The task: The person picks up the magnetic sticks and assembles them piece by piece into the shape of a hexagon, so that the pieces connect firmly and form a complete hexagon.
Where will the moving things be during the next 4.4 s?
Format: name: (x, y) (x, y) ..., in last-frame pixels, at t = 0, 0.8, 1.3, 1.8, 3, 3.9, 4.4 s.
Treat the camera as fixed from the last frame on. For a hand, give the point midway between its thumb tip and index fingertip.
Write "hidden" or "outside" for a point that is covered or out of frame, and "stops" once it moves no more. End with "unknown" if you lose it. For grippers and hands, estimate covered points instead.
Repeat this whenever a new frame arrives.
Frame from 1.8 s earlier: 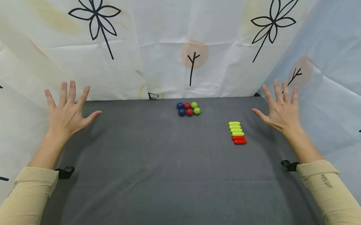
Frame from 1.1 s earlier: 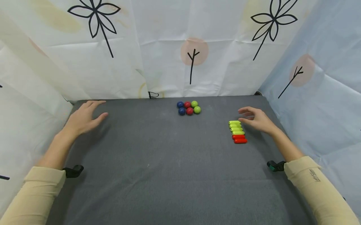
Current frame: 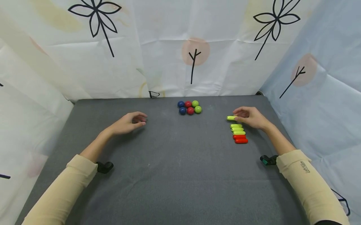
yellow magnetic stick: (232, 117) (213, 117) (206, 119) (203, 120) (199, 118) (210, 103) (219, 109)
blue magnetic ball: (183, 111) (183, 111) (183, 111) (184, 112) (227, 163) (227, 163) (236, 171)
left hand: (145, 120) (171, 112) (181, 111) (185, 110) (192, 134) (216, 164) (236, 171)
right hand: (234, 117) (215, 116) (208, 118) (205, 119) (200, 118) (213, 104) (222, 109)

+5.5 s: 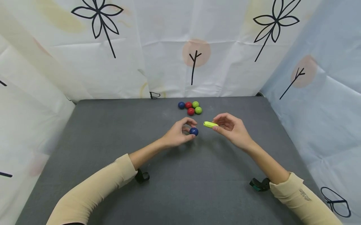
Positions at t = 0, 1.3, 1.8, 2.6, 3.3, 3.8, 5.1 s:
yellow magnetic stick: (210, 125) (178, 134) (172, 136) (168, 134) (166, 134) stops
blue magnetic ball: (193, 132) (166, 135) (161, 137) (159, 135) (157, 134) (158, 135) hidden
blue magnetic ball: (181, 106) (181, 106) (181, 106) (181, 104) (179, 114) (177, 133) (175, 135)
left hand: (196, 131) (174, 134) (171, 135) (171, 133) (169, 132) (169, 134) (175, 135)
right hand: (213, 125) (188, 109) (181, 102) (180, 104) (178, 115) (176, 134) (205, 126)

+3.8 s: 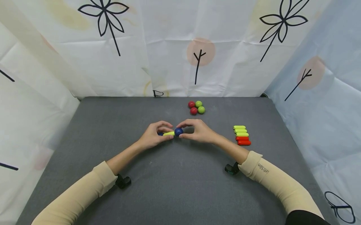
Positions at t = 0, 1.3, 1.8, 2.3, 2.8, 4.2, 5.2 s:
yellow magnetic stick: (240, 128) (240, 128) (239, 127) (235, 123) (213, 124) (185, 134) (183, 130)
red magnetic ball: (194, 111) (194, 111) (194, 111) (194, 111) (194, 111) (194, 111) (196, 120)
left hand: (172, 132) (177, 134) (175, 133) (175, 132) (176, 131) (179, 131) (180, 129)
right hand: (178, 133) (207, 125) (237, 125) (235, 122) (212, 123) (193, 114) (194, 122)

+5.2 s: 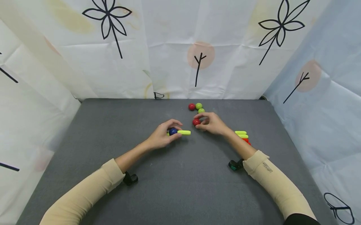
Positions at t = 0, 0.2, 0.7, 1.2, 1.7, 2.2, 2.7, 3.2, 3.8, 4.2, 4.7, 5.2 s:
yellow magnetic stick: (168, 134) hidden hidden hidden hidden hidden hidden hidden hidden hidden (152, 142) (151, 143)
yellow magnetic stick: (241, 133) (241, 133) (241, 133) (241, 133) (241, 133) (241, 133) (240, 132) (231, 128) (201, 133) (197, 133) (195, 134) (194, 137)
red magnetic ball: (196, 122) (197, 123) (194, 131) (191, 132) (189, 134) (187, 133) (187, 133) (188, 134) (188, 134) (187, 134) (184, 134) (182, 136)
left hand: (181, 131) (181, 129) (182, 130) (186, 132) (189, 135) (187, 135) (187, 134) (188, 135) stops
right hand: (195, 124) (195, 125) (194, 133) (192, 134) (198, 132) (234, 128) (241, 131) (232, 128) (200, 134) (196, 134) (200, 116) (192, 104)

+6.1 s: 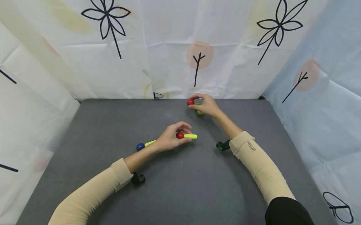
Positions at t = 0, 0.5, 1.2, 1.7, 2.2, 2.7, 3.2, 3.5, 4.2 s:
yellow magnetic stick: (150, 143) (147, 142) (146, 142) (143, 144) stops
yellow magnetic stick: (191, 136) (188, 132) (186, 132) (185, 135) stops
yellow magnetic stick: (242, 136) (242, 136) (242, 136) (242, 136) (241, 136) (240, 136) (234, 130) (220, 131) (204, 135)
blue magnetic ball: (140, 147) (138, 145) (137, 146) (133, 148) (131, 149) stops
red magnetic ball: (191, 103) (198, 117) (197, 132) (195, 134) stops
right hand: (189, 103) (197, 119) (196, 134) (199, 134) (217, 130) (239, 134) (233, 130) (219, 132) (201, 136)

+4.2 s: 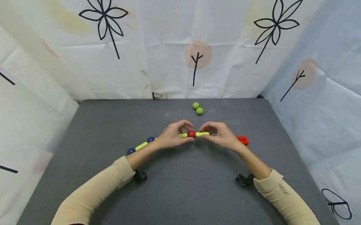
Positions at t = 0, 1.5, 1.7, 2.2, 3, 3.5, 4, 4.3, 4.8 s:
yellow magnetic stick: (202, 134) (197, 134) (196, 134) (196, 134) (196, 137) (196, 137) (196, 134) stops
green magnetic ball: (200, 111) (200, 111) (200, 111) (200, 111) (200, 112) (202, 116) (206, 124) (208, 131) (207, 133)
right hand: (200, 135) (221, 129) (222, 129) (213, 120) (197, 113) (200, 116) (204, 125) (206, 133) (206, 136)

